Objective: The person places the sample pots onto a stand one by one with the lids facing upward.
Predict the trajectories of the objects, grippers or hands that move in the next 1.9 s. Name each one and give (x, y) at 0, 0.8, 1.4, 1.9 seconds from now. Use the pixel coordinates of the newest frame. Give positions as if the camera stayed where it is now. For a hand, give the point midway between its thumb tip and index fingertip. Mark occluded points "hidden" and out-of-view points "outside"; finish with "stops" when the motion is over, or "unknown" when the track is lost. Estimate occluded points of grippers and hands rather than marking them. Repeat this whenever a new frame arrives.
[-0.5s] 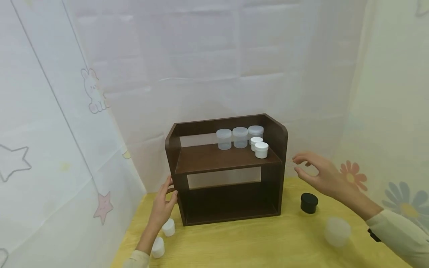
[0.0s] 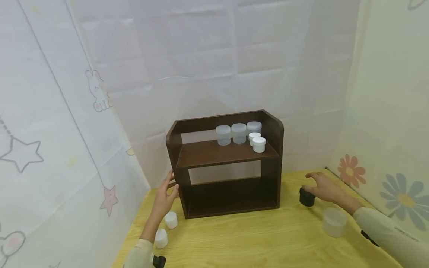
black sample pot: (307, 197) (305, 196) (304, 194) (303, 179)
right hand: (309, 182) (309, 194) (308, 192) (305, 176)

